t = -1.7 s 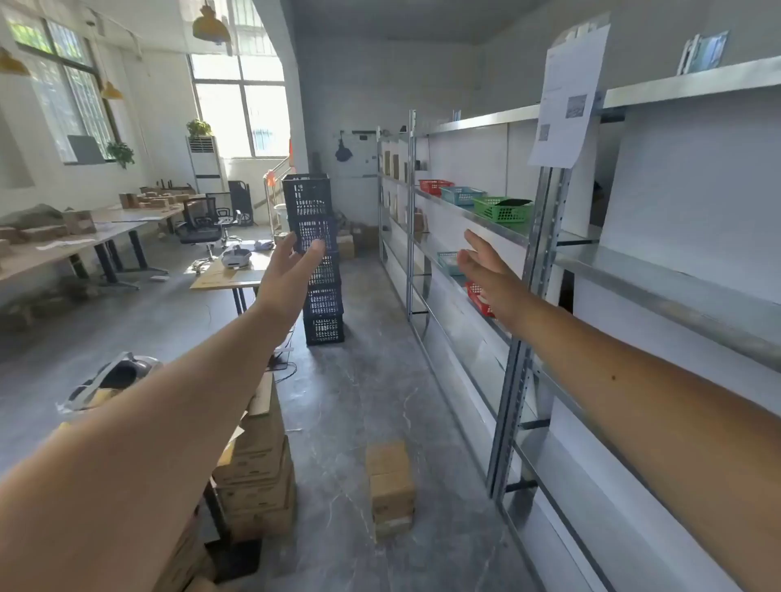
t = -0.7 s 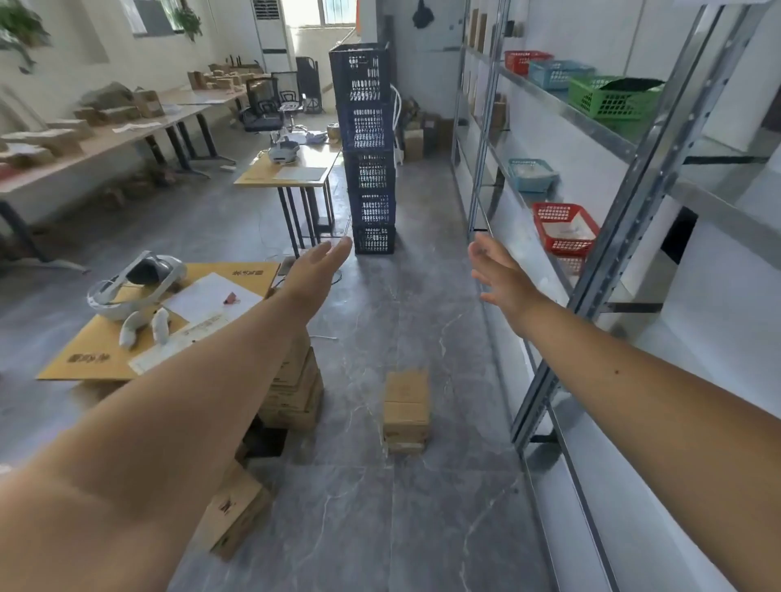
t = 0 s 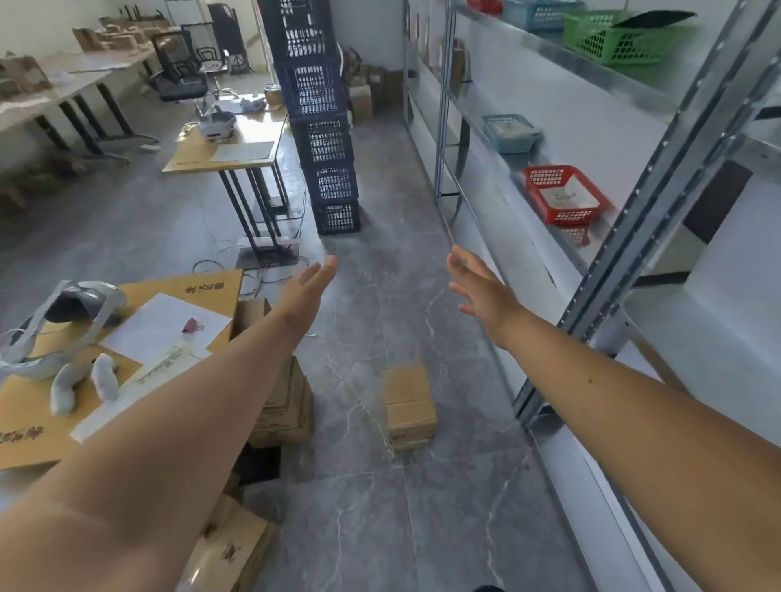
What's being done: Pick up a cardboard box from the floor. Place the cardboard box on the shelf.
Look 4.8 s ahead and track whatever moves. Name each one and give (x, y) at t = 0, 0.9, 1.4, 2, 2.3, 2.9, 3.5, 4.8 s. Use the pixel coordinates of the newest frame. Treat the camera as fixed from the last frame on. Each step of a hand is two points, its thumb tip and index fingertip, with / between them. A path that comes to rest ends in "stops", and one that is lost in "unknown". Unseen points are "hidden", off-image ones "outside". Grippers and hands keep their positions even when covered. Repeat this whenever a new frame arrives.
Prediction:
brown cardboard box with shipping label and yellow note: (410, 400) (410, 400) (410, 400) (410, 400) (410, 400) (409, 403) (409, 407) (423, 251)
left hand: (334, 254)/(322, 261) (393, 289)/(382, 302) (395, 334)/(388, 349) (394, 384)/(384, 396) (396, 394)/(386, 404) (388, 383)/(377, 391) (395, 382)/(385, 395) (400, 224)/(389, 238)
right hand: (448, 254)/(451, 246) (464, 280)/(463, 284) (449, 319)/(451, 325) (436, 361)/(439, 365) (433, 373)/(436, 377) (420, 382)/(433, 381) (416, 387)/(423, 385) (449, 225)/(449, 227)

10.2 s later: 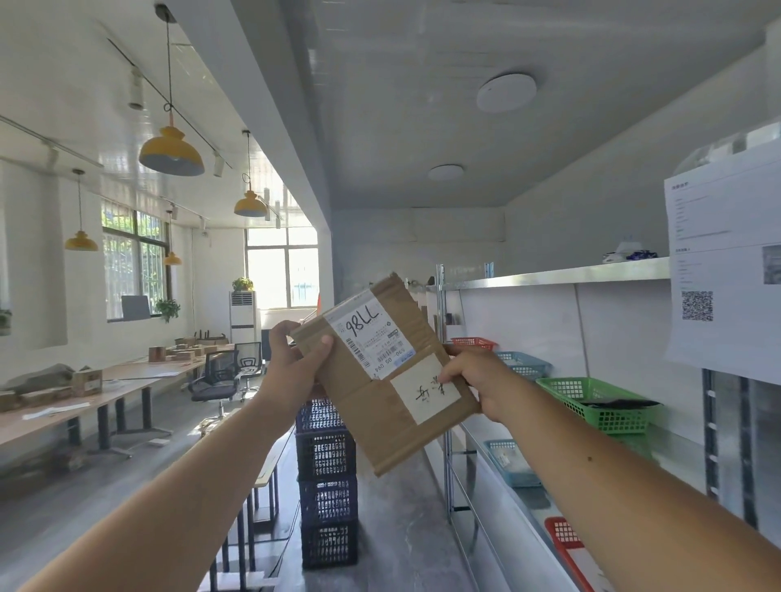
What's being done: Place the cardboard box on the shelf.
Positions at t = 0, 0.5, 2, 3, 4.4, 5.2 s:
brown cardboard box with shipping label and yellow note: (383, 371) (387, 347) (390, 323) (411, 305) (464, 329) (535, 351)
left hand: (327, 336)/(307, 331) (295, 321)/(304, 335) (326, 368)/(303, 285) (331, 336)/(349, 342) (400, 322)/(421, 337) (466, 339)/(489, 360)
right hand: (440, 388)/(419, 358) (437, 337)/(450, 343) (440, 321)/(443, 309) (432, 311)/(438, 288) (518, 326)/(493, 330) (592, 355)/(567, 361)

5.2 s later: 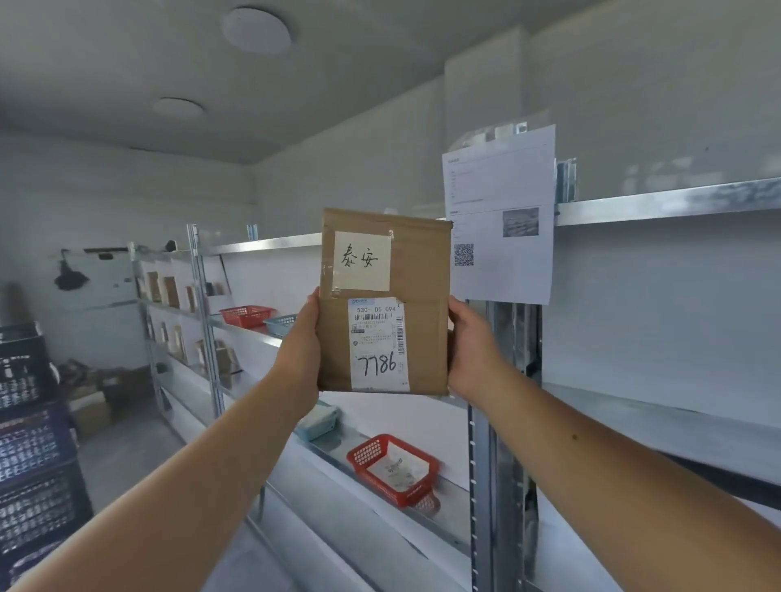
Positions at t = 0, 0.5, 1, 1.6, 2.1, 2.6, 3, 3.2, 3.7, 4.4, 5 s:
brown cardboard box with shipping label and yellow note: (384, 302) (498, 296) (696, 303) outside outside outside hidden hidden hidden hidden hidden
left hand: (311, 299)/(339, 318) (419, 284)/(449, 303) (597, 280)/(616, 292) outside outside outside unknown
right hand: (434, 297)/(411, 306) (560, 289)/(527, 294) outside/(731, 300) outside outside unknown

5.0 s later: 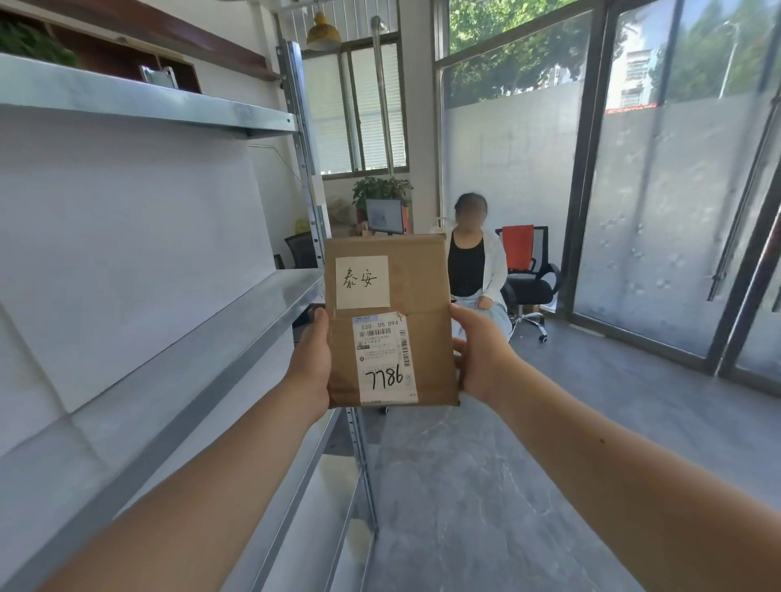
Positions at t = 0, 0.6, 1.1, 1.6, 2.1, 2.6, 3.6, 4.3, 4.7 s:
brown cardboard box with shipping label and yellow note: (390, 321) (393, 321) (387, 330) (345, 378) (329, 409) (311, 418) (278, 421) stops
left hand: (319, 310)/(352, 321) (345, 307)/(367, 322) (356, 315)/(367, 332) (314, 360)/(316, 380) (296, 397)/(296, 412) (291, 407)/(270, 414) (283, 408)/(248, 404) stops
right hand: (442, 305)/(438, 313) (433, 315)/(433, 326) (419, 323)/(414, 332) (374, 363)/(373, 376) (347, 403)/(354, 405) (322, 417)/(333, 414) (295, 421)/(306, 421) (293, 420)/(300, 422) (302, 419)/(306, 424)

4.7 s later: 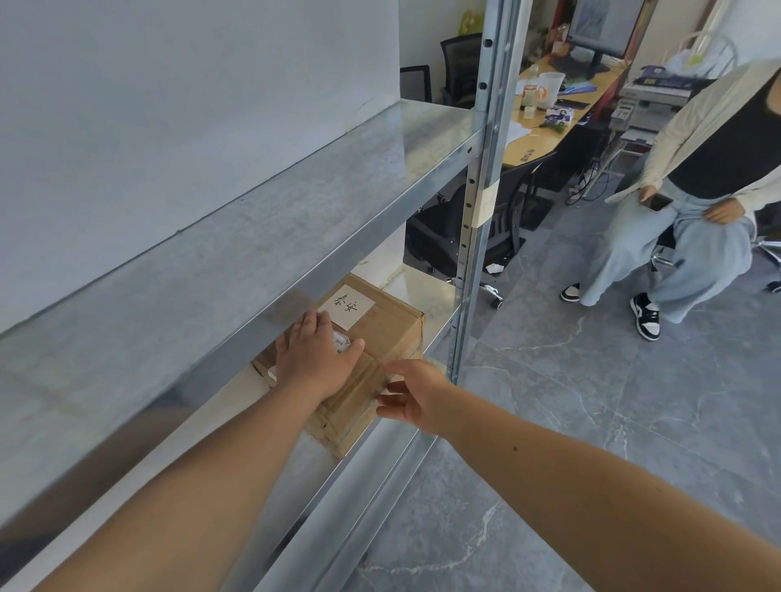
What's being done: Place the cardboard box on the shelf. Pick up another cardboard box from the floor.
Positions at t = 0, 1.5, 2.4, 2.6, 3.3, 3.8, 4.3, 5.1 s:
brown cardboard box with shipping label and yellow note: (343, 361) (360, 369) (360, 369) (360, 369) hidden hidden hidden hidden
left hand: (359, 336)/(320, 308) (353, 357)/(298, 319) outside outside unknown
right hand: (379, 371)/(385, 372) (405, 372)/(416, 359) outside/(95, 549) outside unknown

